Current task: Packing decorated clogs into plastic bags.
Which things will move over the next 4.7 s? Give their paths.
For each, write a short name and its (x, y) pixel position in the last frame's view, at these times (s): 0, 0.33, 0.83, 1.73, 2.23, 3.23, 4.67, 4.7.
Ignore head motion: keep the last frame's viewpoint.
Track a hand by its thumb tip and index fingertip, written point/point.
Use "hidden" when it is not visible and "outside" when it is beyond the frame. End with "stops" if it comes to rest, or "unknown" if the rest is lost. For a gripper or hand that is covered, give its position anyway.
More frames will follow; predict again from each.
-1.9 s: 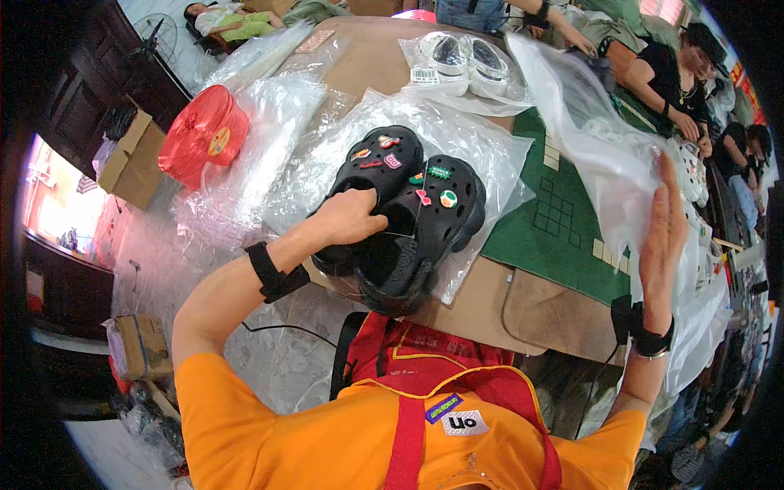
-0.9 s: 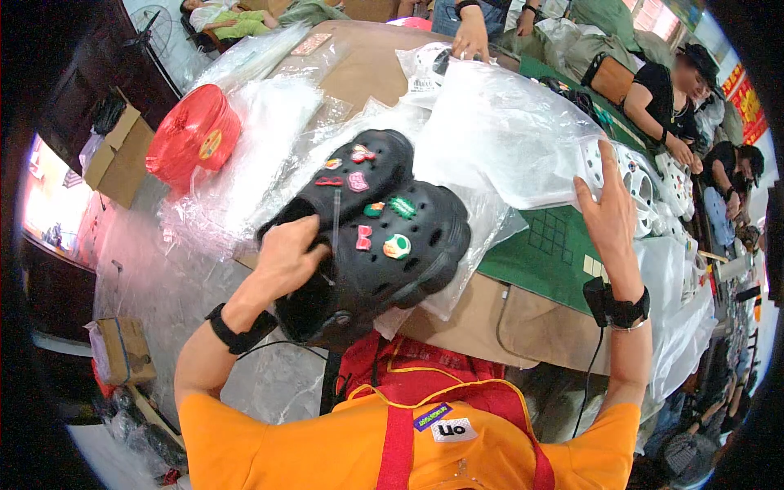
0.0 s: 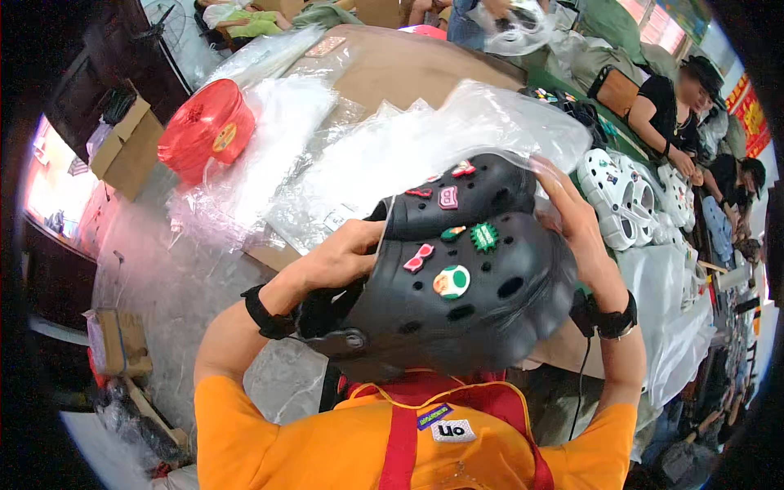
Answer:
pair of black clogs with colorful charms: (441, 260) (417, 246) (409, 241) (408, 242) (414, 246) (418, 254) (408, 264) (410, 262)
clear plastic bag with white backing and handle: (508, 135) (508, 153) (499, 158) (505, 174) (505, 180) (501, 189) (494, 171) (493, 171)
left hand: (393, 264)/(410, 240) (365, 246)/(379, 220) (370, 240)/(366, 225) (373, 244)/(367, 231) (380, 248)/(372, 237) (403, 275)/(392, 248) (405, 193)/(423, 180) (399, 193)/(421, 181)
right hand: (551, 219)/(532, 169) (538, 236)/(510, 188) (526, 252)/(506, 203) (509, 275)/(497, 232) (507, 282)/(504, 244) (498, 294)/(503, 283) (463, 247)/(461, 228) (467, 253)/(466, 232)

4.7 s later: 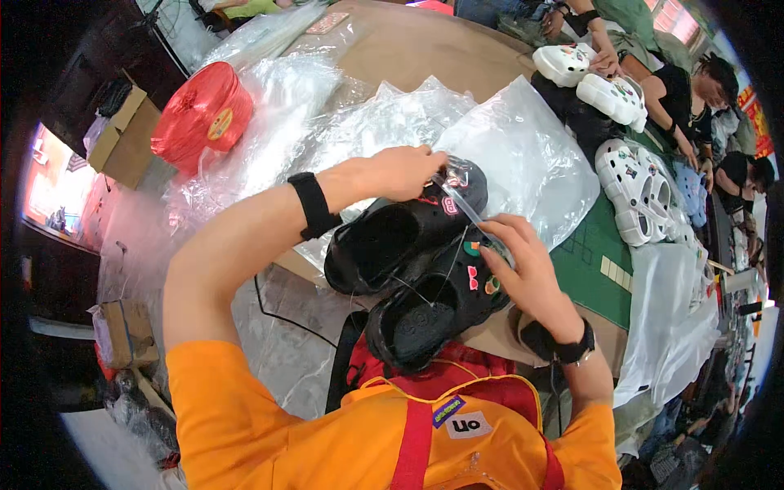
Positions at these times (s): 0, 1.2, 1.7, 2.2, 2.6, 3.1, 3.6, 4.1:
pair of black clogs with colorful charms: (425, 257) (438, 286) (430, 295) (425, 292) (423, 289) (427, 289) (430, 292) (431, 294)
clear plastic bag with white backing and handle: (517, 162) (473, 173) (464, 178) (462, 169) (463, 171) (459, 171) (463, 177) (459, 194)
left hand: (414, 180)/(437, 168) (368, 212)/(366, 209) (351, 231)/(345, 227) (361, 228)/(368, 215) (345, 236)/(349, 224) (350, 241)/(344, 232) (344, 258)/(340, 240) (345, 286)/(338, 266)
right hand: (488, 252)/(487, 229) (528, 301)/(535, 273) (520, 294)/(530, 290) (510, 270)/(516, 263) (499, 292)/(502, 282) (530, 291)/(529, 266) (534, 299)/(536, 278) (531, 314)/(539, 294)

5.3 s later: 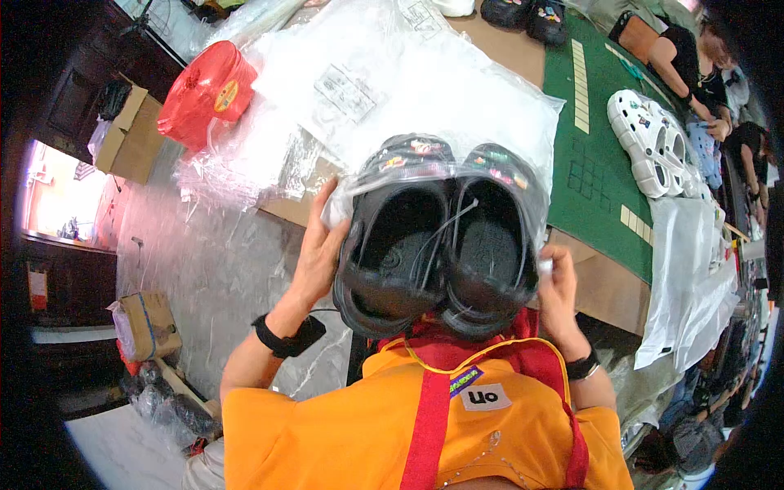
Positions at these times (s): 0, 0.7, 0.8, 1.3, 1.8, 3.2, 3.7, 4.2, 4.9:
pair of black clogs with colorful charms: (441, 235) (505, 51) (502, 63) (509, 20) (458, 143) (469, 162) (470, 164) (471, 160) (476, 160)
clear plastic bag with white backing and handle: (447, 141) (494, 135) (494, 130) (513, 16) (451, 175) (444, 180) (451, 178) stops
left hand: (346, 221)/(337, 183) (334, 55)/(358, 21) (348, 41)/(374, 11) outside (315, 137)/(314, 84) (416, 194)/(423, 173) (446, 255)/(474, 208) (465, 250)/(490, 208) (408, 223)/(415, 167)
right hand: (530, 273)/(539, 254) (648, 97)/(646, 92) (658, 90)/(654, 81) outside (561, 258)/(581, 206) (465, 282)/(457, 267) (463, 298)/(462, 288) (460, 293)/(458, 283) (491, 308)/(489, 300)

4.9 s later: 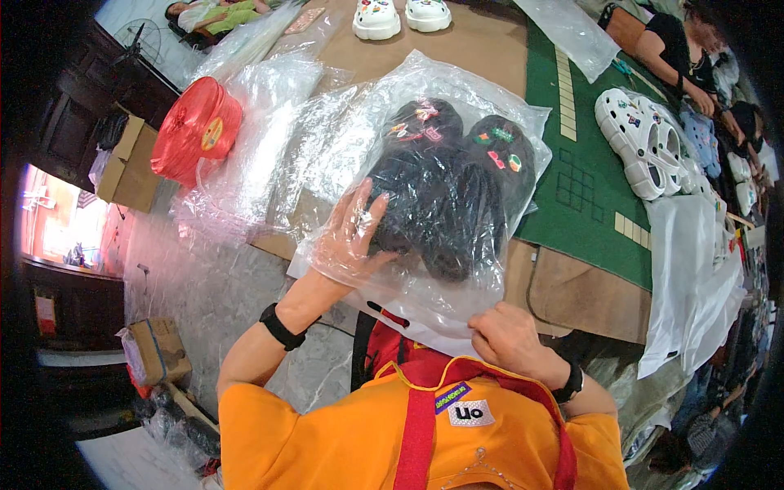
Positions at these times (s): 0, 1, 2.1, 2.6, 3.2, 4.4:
pair of black clogs with colorful charms: (450, 186) (434, 199) (439, 192) (436, 197) (435, 205) (446, 116)
clear plastic bag with white backing and handle: (431, 206) (424, 215) (430, 210) (430, 213) (435, 218) (447, 148)
left hand: (390, 254)/(387, 200) (336, 222)/(315, 180) (374, 213)/(350, 177) (371, 201)/(359, 185) (347, 208)/(351, 190) (339, 115)/(331, 100)
right hand: (478, 333)/(474, 326) (496, 271)/(530, 227) (481, 272)/(518, 231) (455, 287)/(496, 227) (479, 288)/(515, 220) (535, 147)/(536, 118)

